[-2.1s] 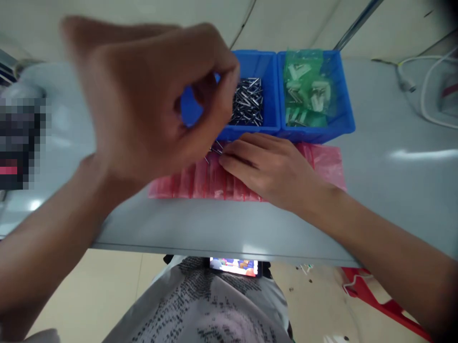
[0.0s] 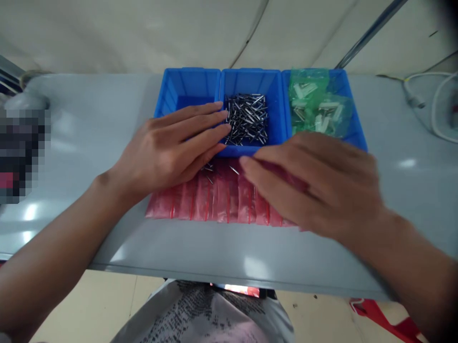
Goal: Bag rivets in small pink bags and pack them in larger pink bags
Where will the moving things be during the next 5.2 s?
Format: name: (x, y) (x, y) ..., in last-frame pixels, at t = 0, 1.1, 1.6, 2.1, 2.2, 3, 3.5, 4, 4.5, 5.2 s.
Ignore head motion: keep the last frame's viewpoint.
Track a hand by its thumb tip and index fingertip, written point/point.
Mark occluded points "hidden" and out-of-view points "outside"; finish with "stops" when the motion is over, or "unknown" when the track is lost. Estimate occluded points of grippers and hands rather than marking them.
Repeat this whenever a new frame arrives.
silver rivet: (235, 171) (247, 156) hidden hidden hidden hidden hidden hidden hidden hidden
silver rivet: hidden hidden hidden hidden (203, 164) (247, 151) (241, 153) hidden hidden hidden
silver rivet: hidden hidden hidden hidden hidden hidden (263, 169) (263, 169) (246, 168) (242, 159)
left hand: (211, 151)/(235, 133) (216, 157)/(210, 156) (208, 143)/(239, 124) (199, 122)/(231, 111) (193, 116)/(226, 111) (231, 167)/(234, 147) (216, 155)/(230, 145) (191, 129)/(201, 127) (207, 144)/(215, 140) (220, 162)/(222, 155)
right hand: (256, 171)/(250, 165) (263, 148)/(263, 143) (228, 182)/(218, 183) unknown

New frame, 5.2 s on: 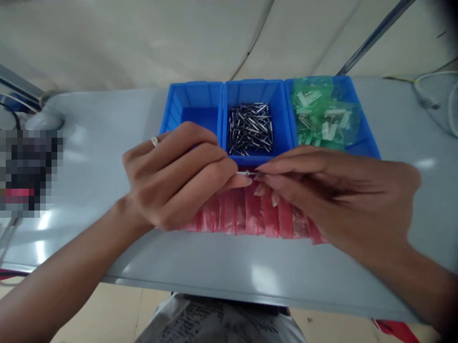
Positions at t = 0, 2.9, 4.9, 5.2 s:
left hand: (227, 176)/(229, 170) (224, 120)/(231, 117) (221, 168)/(239, 136) (221, 168)/(239, 142)
right hand: (268, 174)/(263, 171) (202, 194)/(204, 207) unknown

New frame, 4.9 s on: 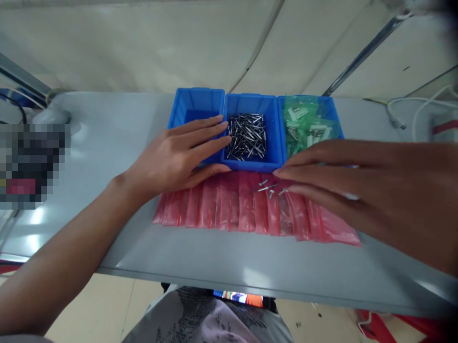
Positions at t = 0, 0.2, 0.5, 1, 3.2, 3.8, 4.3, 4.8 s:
empty blue bin: (198, 114) (199, 117) (199, 120) (195, 116) (189, 111) (191, 112) (190, 111) (190, 115)
blue bin of rivets: (250, 133) (251, 135) (251, 134) (246, 128) (239, 122) stops
left hand: (219, 170)/(236, 142) (219, 169)/(236, 148) (223, 166)/(235, 151) (217, 160)/(233, 142) (213, 152)/(227, 133) stops

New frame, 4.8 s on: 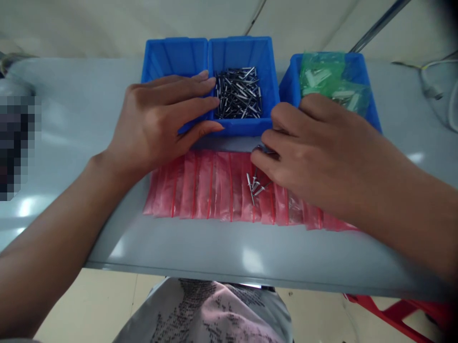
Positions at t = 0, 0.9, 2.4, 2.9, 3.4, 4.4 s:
empty blue bin: (176, 72) (189, 82) (191, 90) stops
blue bin of rivets: (242, 88) (256, 99) (258, 105) stops
blue bin of green bags: (331, 93) (334, 103) (339, 100) stops
silver rivet: hidden hidden (254, 181) (265, 168) (273, 158) hidden
left hand: (212, 134)/(225, 101) (217, 145)/(234, 119) (230, 161)/(244, 139) (241, 171)/(246, 159) (227, 174)/(240, 158) (222, 153)/(235, 127)
right hand: (279, 143)/(282, 167) (329, 136)/(317, 117) (271, 184)/(267, 191) (288, 160)/(276, 169) (296, 155)/(287, 162) (272, 182)/(253, 179)

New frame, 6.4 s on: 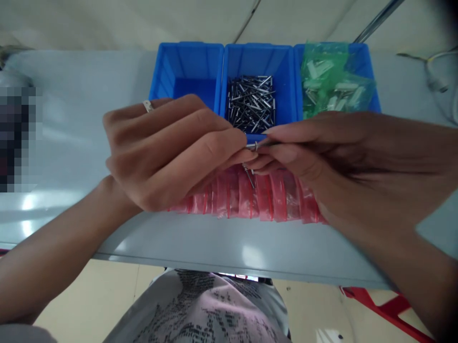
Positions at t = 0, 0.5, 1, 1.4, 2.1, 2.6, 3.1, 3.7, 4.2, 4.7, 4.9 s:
silver rivet: hidden hidden hidden (244, 166) (263, 149) (269, 142) hidden hidden hidden hidden hidden
silver rivet: hidden hidden hidden hidden (254, 173) (254, 173) (254, 173) (250, 169) (326, 86) (270, 136) (269, 138)
left hand: (217, 161)/(278, 131) (218, 157)/(288, 127) (194, 137)/(223, 105) (206, 137)/(232, 118) (236, 167)/(245, 147) (220, 151)/(235, 141) (210, 139)/(217, 118) (216, 132)/(224, 119) (219, 130)/(219, 123) (222, 142)/(227, 135) (226, 147)/(229, 133)

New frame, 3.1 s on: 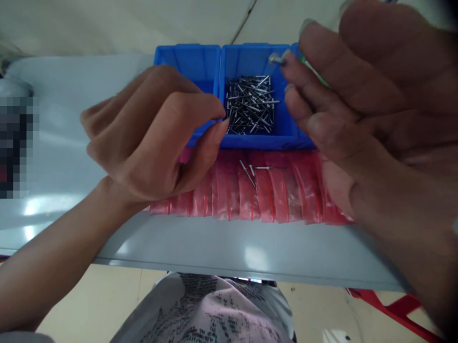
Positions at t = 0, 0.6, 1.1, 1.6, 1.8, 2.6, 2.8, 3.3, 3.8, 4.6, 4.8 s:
silver rivet: (253, 174) (250, 170) (330, 75) (270, 136) (269, 137) hidden hidden hidden hidden hidden hidden
silver rivet: (247, 172) (247, 172) (247, 172) (247, 172) (247, 172) (247, 172) (244, 166) (257, 163) (250, 148) hidden hidden
silver rivet: (268, 169) (268, 169) (268, 169) (268, 169) (268, 169) (268, 169) (268, 169) (268, 169) (268, 169) (268, 169) (261, 161)
left hand: (209, 141)/(216, 119) (215, 133)/(223, 120) (218, 132)/(217, 124) (222, 143)/(226, 136) (225, 148)/(228, 135) (215, 143)/(211, 144) (215, 142)/(210, 147) (237, 170)/(251, 142) (219, 156)/(226, 143) (190, 133)/(195, 137) (187, 138)/(195, 136)

